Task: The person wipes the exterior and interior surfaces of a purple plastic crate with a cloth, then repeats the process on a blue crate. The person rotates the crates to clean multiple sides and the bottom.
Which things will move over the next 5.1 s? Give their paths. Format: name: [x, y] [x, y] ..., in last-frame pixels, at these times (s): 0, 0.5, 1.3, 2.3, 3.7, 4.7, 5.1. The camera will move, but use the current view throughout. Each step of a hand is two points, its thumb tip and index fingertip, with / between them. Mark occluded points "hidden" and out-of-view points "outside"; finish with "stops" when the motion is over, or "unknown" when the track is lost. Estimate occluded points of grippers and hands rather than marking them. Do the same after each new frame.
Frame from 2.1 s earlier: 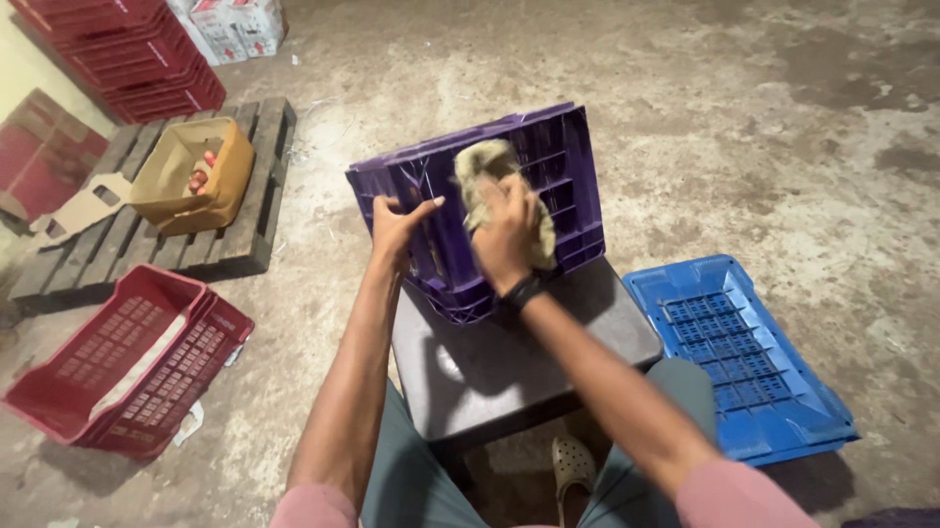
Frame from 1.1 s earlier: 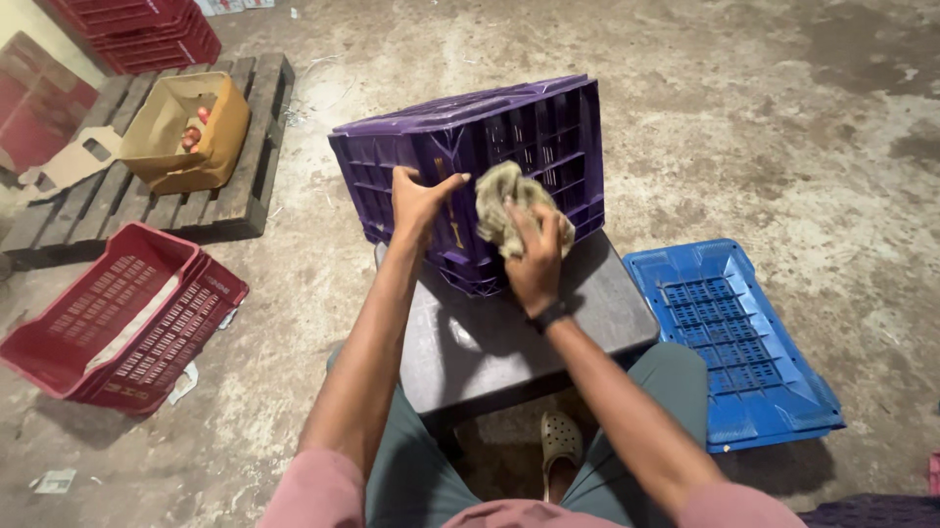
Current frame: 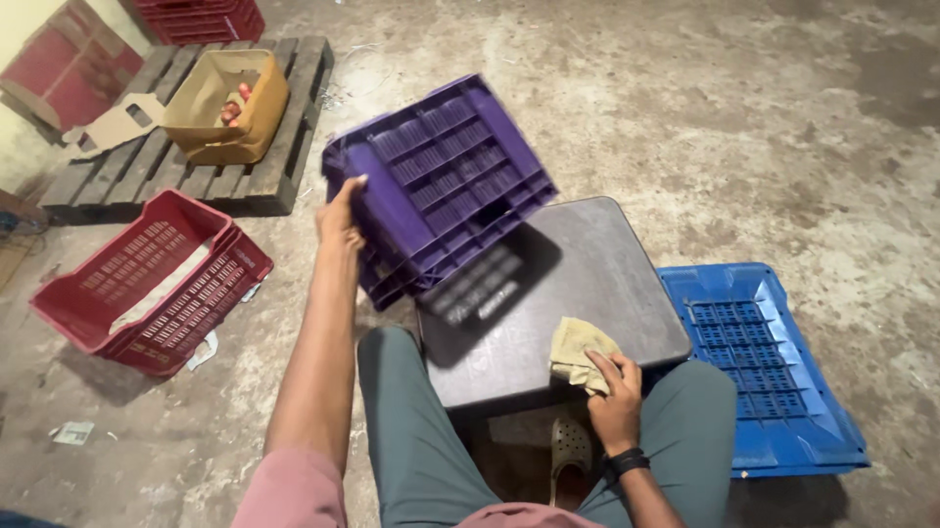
purple plastic crate: [438, 191] [245, 386] [203, 367] stops
blue plastic crate: [755, 367] [755, 367] [755, 367] [770, 341] [780, 178] [564, 259] [557, 244]
beige cleaning cloth: [582, 353] [581, 364] [623, 356] [492, 435] [545, 299] [356, 316] [540, 218]
left hand: [360, 179]/[354, 200] [181, 374]/[207, 379] [620, 370]/[613, 331] [510, 430]/[513, 417] [523, 287]/[539, 286] [348, 292]/[338, 282] [513, 205]/[517, 194]
right hand: [601, 394]/[588, 351] [603, 399]/[585, 356] [660, 381]/[658, 365] [787, 406]/[806, 444] [909, 151]/[926, 163] [722, 216]/[729, 223] [593, 231]/[578, 186]

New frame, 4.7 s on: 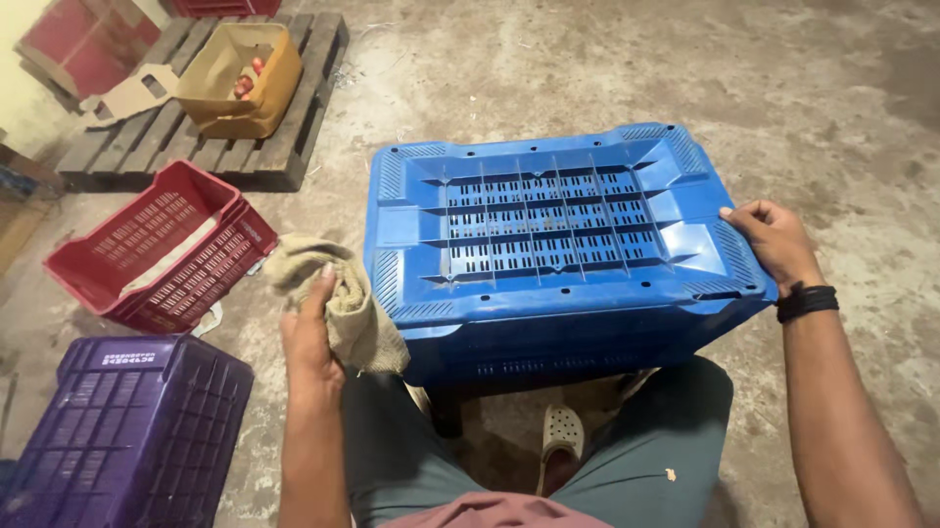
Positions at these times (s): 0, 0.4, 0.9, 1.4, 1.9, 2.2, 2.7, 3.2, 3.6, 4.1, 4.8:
blue plastic crate: [558, 249] [545, 220] stops
beige cleaning cloth: [338, 298] [533, 204] [643, 170] [618, 161] [507, 143] [488, 160] [522, 134] [463, 142] [522, 150] [582, 127] [426, 193]
left hand: [325, 273]/[316, 262] [499, 188]/[505, 177] [452, 236]/[447, 226] [467, 260]/[431, 213] [461, 243]/[419, 187] [427, 219]/[393, 183] [406, 214]/[394, 183] [388, 203]/[382, 186] [385, 213]/[378, 203] [374, 207]/[365, 198] [366, 201]/[366, 204]
right hand: [724, 211]/[730, 219] [584, 219]/[572, 172] [694, 149]/[724, 121] [595, 134]/[630, 100] [443, 170]/[453, 124] [506, 148]/[502, 110] [546, 124]/[529, 105] [437, 149]/[415, 124] [510, 148]/[508, 140] [574, 137]/[555, 116] [422, 245]/[384, 233]

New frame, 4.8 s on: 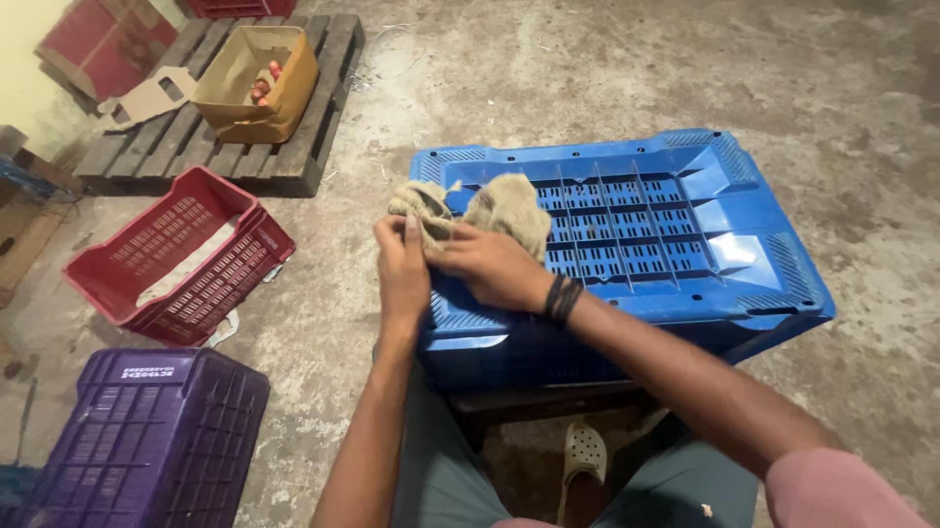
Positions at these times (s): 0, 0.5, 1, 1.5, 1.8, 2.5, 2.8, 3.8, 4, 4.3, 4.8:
beige cleaning cloth: [473, 214] [457, 179] [467, 238] [464, 202] [477, 181] [518, 264] [547, 228] [478, 270] [613, 259] [716, 236] [449, 266]
left hand: [410, 220]/[406, 220] [432, 233]/[424, 213] [383, 232]/[385, 200] [378, 239]/[390, 206] [398, 227]/[397, 202] [418, 221]/[428, 204] [415, 222]/[428, 211] [400, 227]/[429, 211] [402, 227]/[429, 214] [409, 224]/[431, 210] [402, 225]/[431, 218]
right hand: [464, 267]/[427, 254] [458, 212]/[424, 213] [427, 276]/[411, 273] [471, 179]/[439, 170] [483, 183]/[463, 165] [522, 314]/[493, 269] [574, 270]/[571, 229] [503, 313]/[490, 272] [649, 300]/[634, 259] [731, 270]/[753, 231] [461, 325]/[443, 276]

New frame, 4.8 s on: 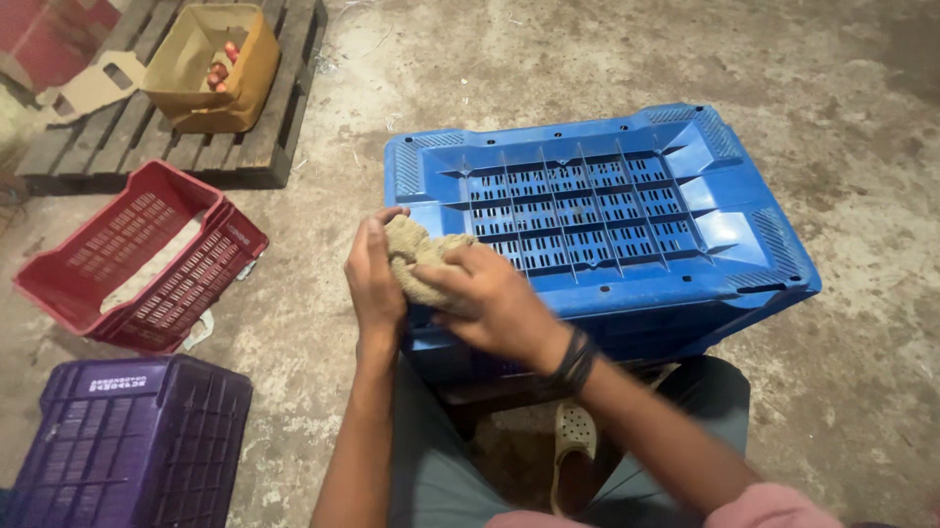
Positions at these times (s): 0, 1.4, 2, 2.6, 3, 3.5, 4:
beige cleaning cloth: [423, 261] [666, 104] [412, 191] [433, 221] [508, 147] [670, 141] [482, 142]
left hand: [369, 221]/[401, 210] [452, 241]/[402, 190] [384, 197]/[341, 180] [374, 207]/[374, 204] [411, 210]/[380, 201] [429, 216]/[386, 189] [393, 197]/[390, 189]
right hand: [440, 322]/[417, 272] [669, 114]/[670, 91] [422, 222]/[387, 213] [455, 239]/[421, 218] [522, 135]/[507, 127] [693, 141]/[675, 119] [462, 166]/[438, 143]

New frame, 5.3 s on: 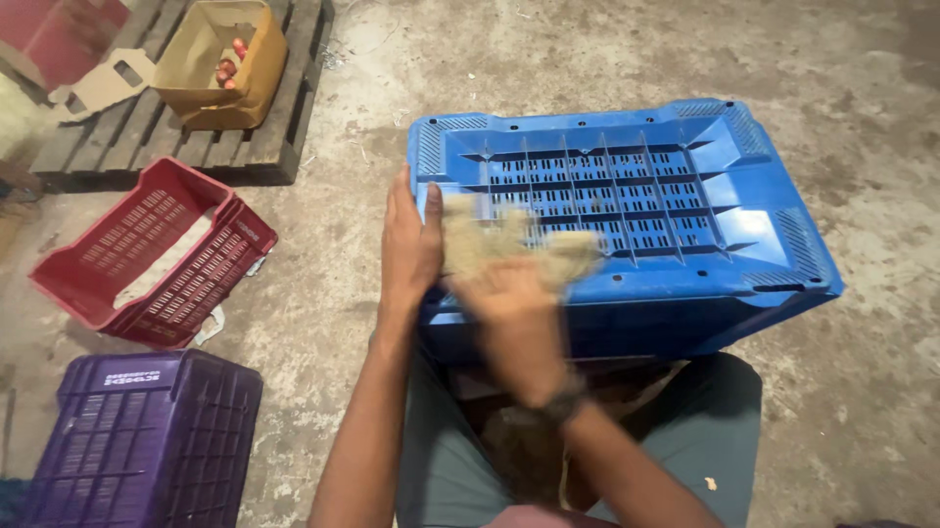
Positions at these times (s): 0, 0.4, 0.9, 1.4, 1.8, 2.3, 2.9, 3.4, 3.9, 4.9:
beige cleaning cloth: [507, 249] [523, 219] [583, 159] [454, 218] [425, 117] [476, 239] [669, 144] [502, 160] [618, 151] [783, 117]
left hand: [431, 187]/[408, 165] [421, 182]/[409, 168] [441, 193]/[415, 164] [361, 203]/[393, 158] [390, 198]/[384, 160] [396, 203]/[398, 167] [411, 196]/[406, 161] [437, 193]/[427, 172] [428, 190]/[429, 177] [461, 227]/[457, 188]
right hand: [474, 294]/[458, 282] [555, 254]/[539, 241] [583, 206]/[565, 175] [446, 268]/[405, 222] [432, 122]/[408, 109] [496, 282]/[454, 275] [694, 189]/[677, 154] [498, 205]/[498, 194] [668, 197]/[646, 188] [783, 176]/[782, 147]

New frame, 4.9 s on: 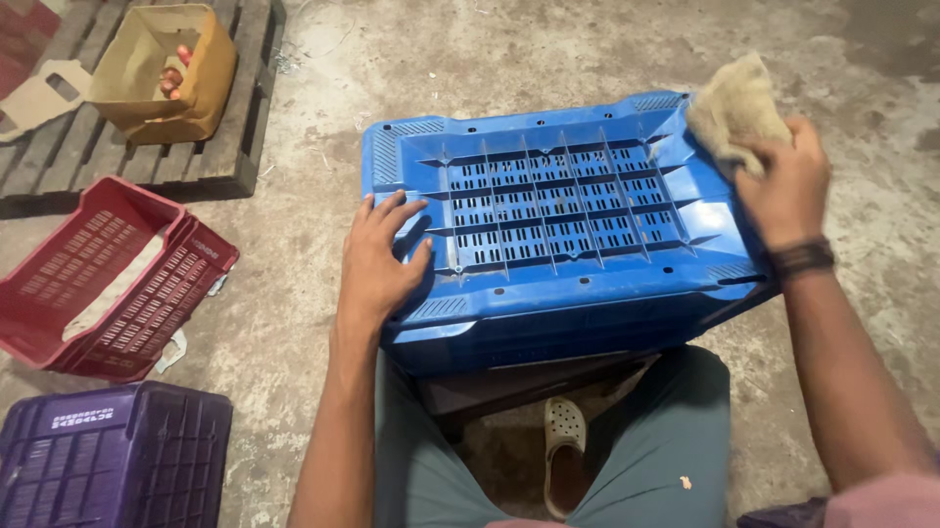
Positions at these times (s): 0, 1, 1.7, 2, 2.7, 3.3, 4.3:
beige cleaning cloth: [737, 114] [423, 201] [534, 218] [481, 230] [663, 185] [463, 179] [373, 187]
left hand: [427, 245]/[420, 205] [349, 213]/[316, 169] [397, 218]/[394, 198] [395, 217]/[395, 200] [397, 218]/[395, 196] [400, 218]/[382, 192] [357, 216]/[323, 191]
right hand: [741, 172]/[739, 144] [466, 251]/[436, 246] [555, 248]/[558, 211] [508, 283]/[481, 242] [675, 228]/[682, 189] [516, 205]/[476, 190] [395, 248]/[355, 230]

